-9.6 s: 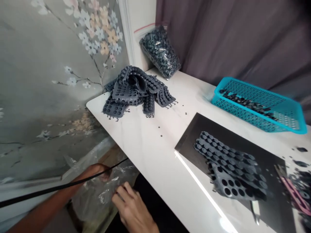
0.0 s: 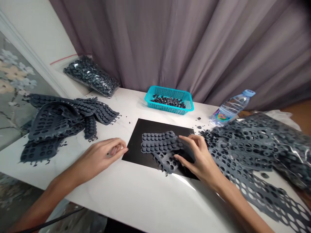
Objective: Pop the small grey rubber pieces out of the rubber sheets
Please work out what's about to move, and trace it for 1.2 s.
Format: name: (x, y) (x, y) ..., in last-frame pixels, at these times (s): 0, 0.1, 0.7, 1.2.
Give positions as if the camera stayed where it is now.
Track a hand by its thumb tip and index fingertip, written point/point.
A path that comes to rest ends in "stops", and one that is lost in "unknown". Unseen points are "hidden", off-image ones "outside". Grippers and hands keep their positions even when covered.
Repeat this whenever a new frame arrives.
studded grey rubber sheet: (164, 148) (165, 146) (160, 150) (148, 166)
right hand: (178, 154)/(180, 137) (179, 152)/(182, 136) (183, 157)/(176, 146) (183, 153)/(175, 150)

